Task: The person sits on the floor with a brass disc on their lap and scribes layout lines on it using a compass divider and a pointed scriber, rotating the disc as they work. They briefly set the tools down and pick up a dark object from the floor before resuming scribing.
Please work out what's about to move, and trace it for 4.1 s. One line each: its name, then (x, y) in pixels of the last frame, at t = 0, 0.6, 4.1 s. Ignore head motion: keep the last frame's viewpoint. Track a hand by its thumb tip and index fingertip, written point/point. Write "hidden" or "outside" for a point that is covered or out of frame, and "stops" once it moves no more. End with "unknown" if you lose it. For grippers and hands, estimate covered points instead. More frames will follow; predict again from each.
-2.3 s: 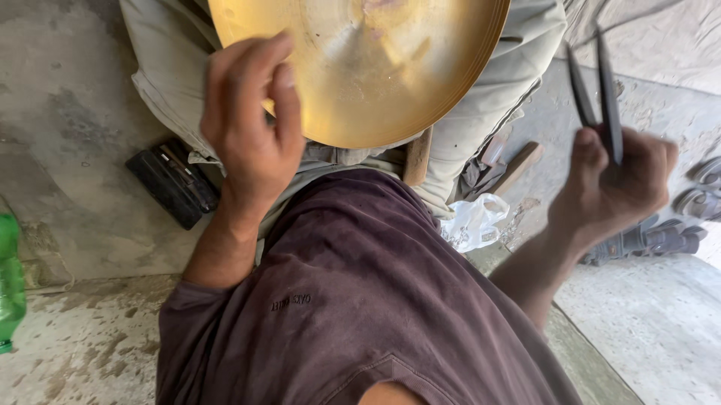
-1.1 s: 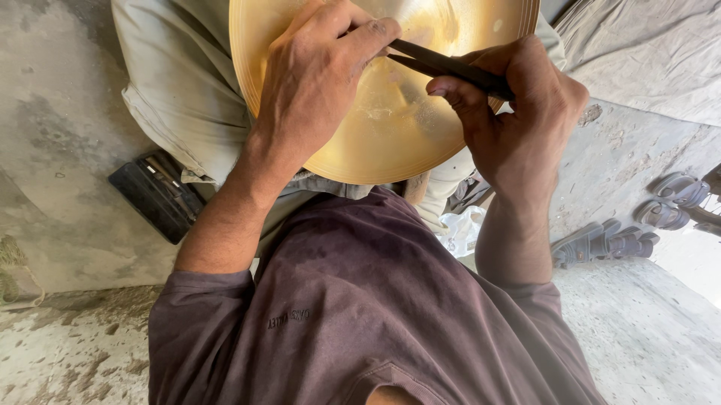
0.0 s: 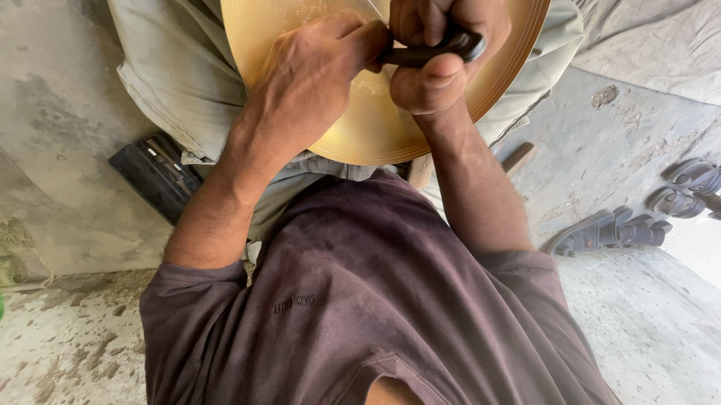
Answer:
left hand: (365, 46)/(377, 46) (357, 52)/(374, 47) (343, 80)/(331, 60)
right hand: (451, 77)/(431, 34) (421, 60)/(420, 34) (336, 25)/(355, 48)

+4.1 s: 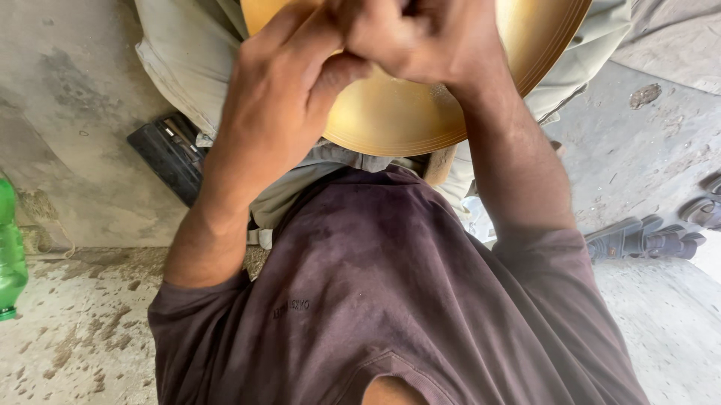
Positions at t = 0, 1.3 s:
round brass disc: (408, 56) (387, 64)
left hand: (363, 64)/(351, 42) (238, 28)/(232, 16)
right hand: (359, 5)/(378, 30) (543, 0)/(546, 1)

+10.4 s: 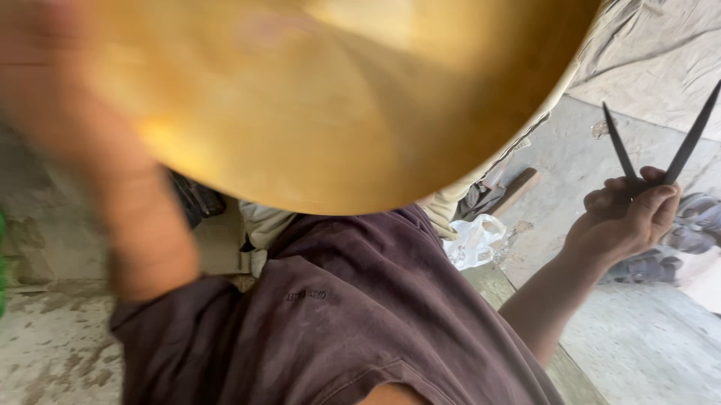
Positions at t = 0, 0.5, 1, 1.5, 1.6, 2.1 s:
round brass disc: (332, 79) (391, 72) (386, 77) (395, 61) stops
dark metal compass divider: (657, 152) (543, 160) (541, 159) (540, 95) (494, 82) (463, 67)
left hand: (26, 8)/outside (264, 48)/(274, 64) (258, 61)/(269, 72) (333, 19)/outside (377, 50)/outside (403, 55)/(375, 13)
right hand: (679, 190)/(647, 178) (561, 167)/(546, 154) (558, 161)/(546, 148) (583, 137)/(582, 107) (533, 118)/(538, 89) (490, 91)/(503, 67)

